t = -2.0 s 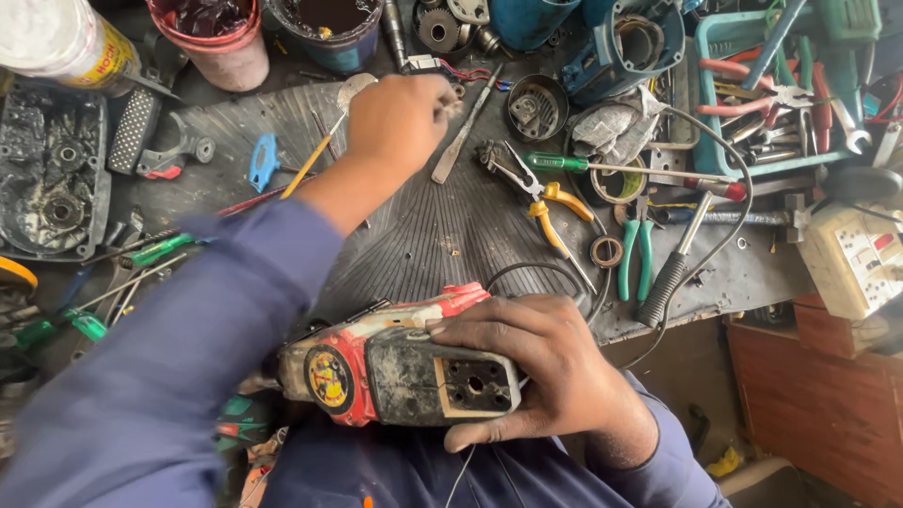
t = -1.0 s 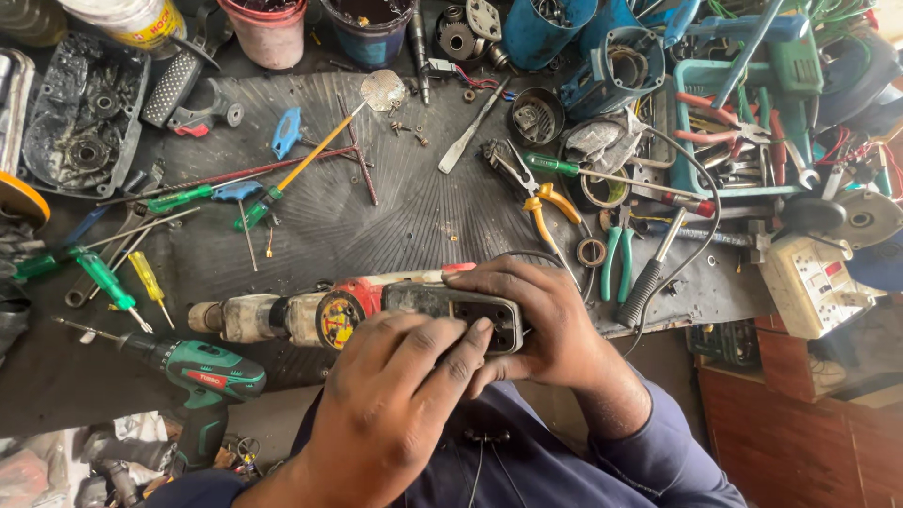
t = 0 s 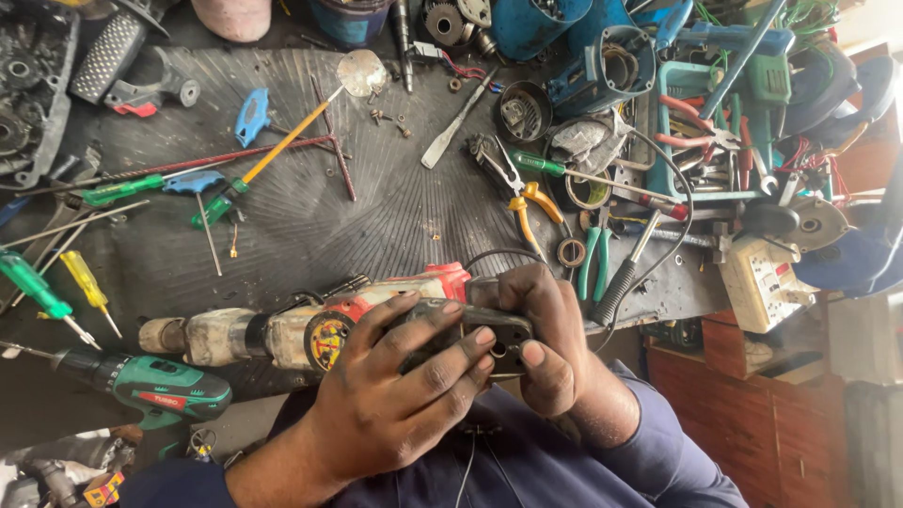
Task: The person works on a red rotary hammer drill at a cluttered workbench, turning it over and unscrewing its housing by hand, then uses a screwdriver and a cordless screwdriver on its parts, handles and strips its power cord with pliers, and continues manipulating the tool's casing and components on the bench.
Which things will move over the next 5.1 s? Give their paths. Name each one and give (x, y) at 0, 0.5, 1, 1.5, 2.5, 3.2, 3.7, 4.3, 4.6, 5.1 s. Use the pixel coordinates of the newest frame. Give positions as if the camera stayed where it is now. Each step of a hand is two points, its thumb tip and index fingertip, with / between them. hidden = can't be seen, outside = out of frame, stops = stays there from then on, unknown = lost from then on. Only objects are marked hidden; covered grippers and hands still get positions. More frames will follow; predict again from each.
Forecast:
red rotary hammer drill: (367, 322) (394, 335) (410, 323) (437, 299) (423, 310) (408, 292) (416, 267) (401, 284) (401, 278) (412, 291)
small metal bushing: (404, 130) (404, 130) (410, 124) (511, 315) hidden hidden hidden (483, 332) (478, 327) (481, 320)
small metal bushing: (380, 116) (380, 116) (380, 116) (380, 116) (380, 116) (380, 116) (380, 116) (388, 121) (397, 139) (420, 186)
left hand: (477, 387)/(487, 363) (391, 153)/(401, 139) (415, 137)/(412, 128) (475, 339)/(479, 307) (518, 352)/(524, 319) (508, 339)/(523, 303) (510, 339)/(514, 295) (387, 125)/(378, 117) (400, 125)/(395, 113) (399, 129)/(391, 121)
right hand: (528, 350)/(500, 298) (455, 426)/(476, 319) (465, 432)/(487, 309) (452, 411)/(488, 295) (447, 397)/(494, 304) (447, 374)/(487, 293) (466, 352)/(483, 294) (466, 328)/(476, 295) (467, 321)/(476, 289) (451, 357)/(479, 274)

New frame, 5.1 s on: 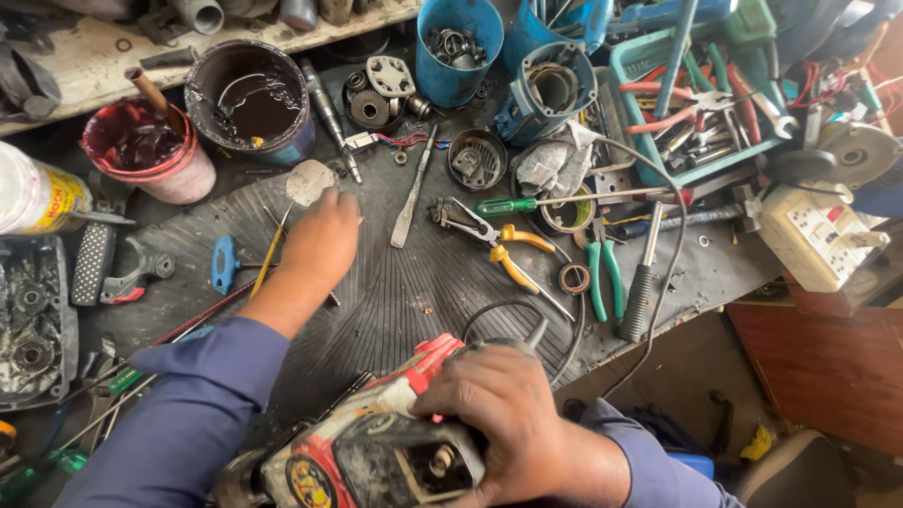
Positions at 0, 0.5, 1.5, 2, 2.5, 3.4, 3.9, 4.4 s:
red rotary hammer drill: (364, 449) (394, 473) outside outside outside (387, 491) (381, 477) (378, 470)
small metal bushing: (442, 459) (443, 444) hidden hidden hidden (456, 439) stops
small metal bushing: (366, 309) (393, 459) (392, 454) (382, 460) (380, 469) outside (437, 495) (435, 480)
left hand: (361, 219)/(351, 215) (391, 439)/(380, 431) (397, 462)/(370, 434) (391, 490)/(365, 463) (386, 465)/(361, 435) outside outside/(430, 494) outside/(408, 476)
right hand: (423, 503)/(429, 407) (438, 414)/(448, 382) (416, 432)/(423, 424) (408, 445)/(413, 436) (419, 499)/(407, 447) outside/(446, 396) outside/(447, 394) outside/(447, 394)

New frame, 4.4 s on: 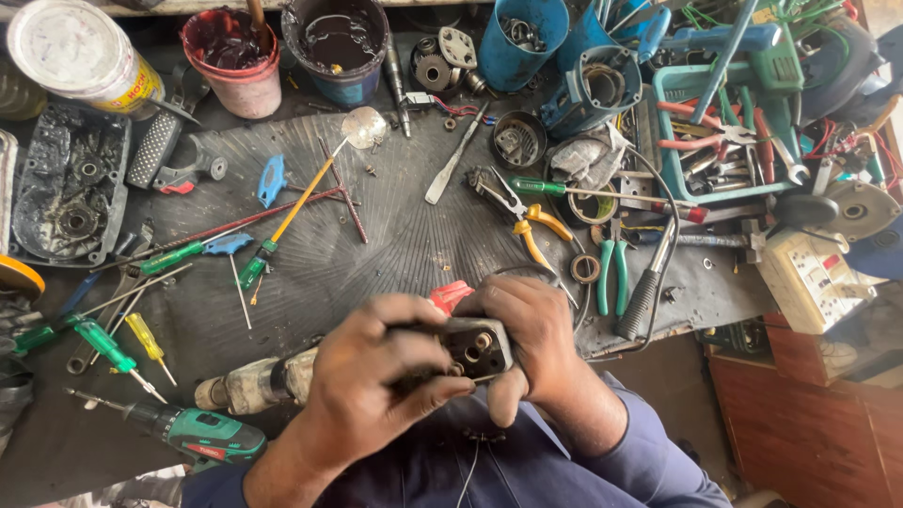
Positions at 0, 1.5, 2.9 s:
left hand: (468, 384)/(443, 343) (424, 365)/(444, 342) (448, 375)/(456, 344)
right hand: (502, 432)/(470, 313) (492, 415)/(470, 306) (488, 419)/(475, 315)

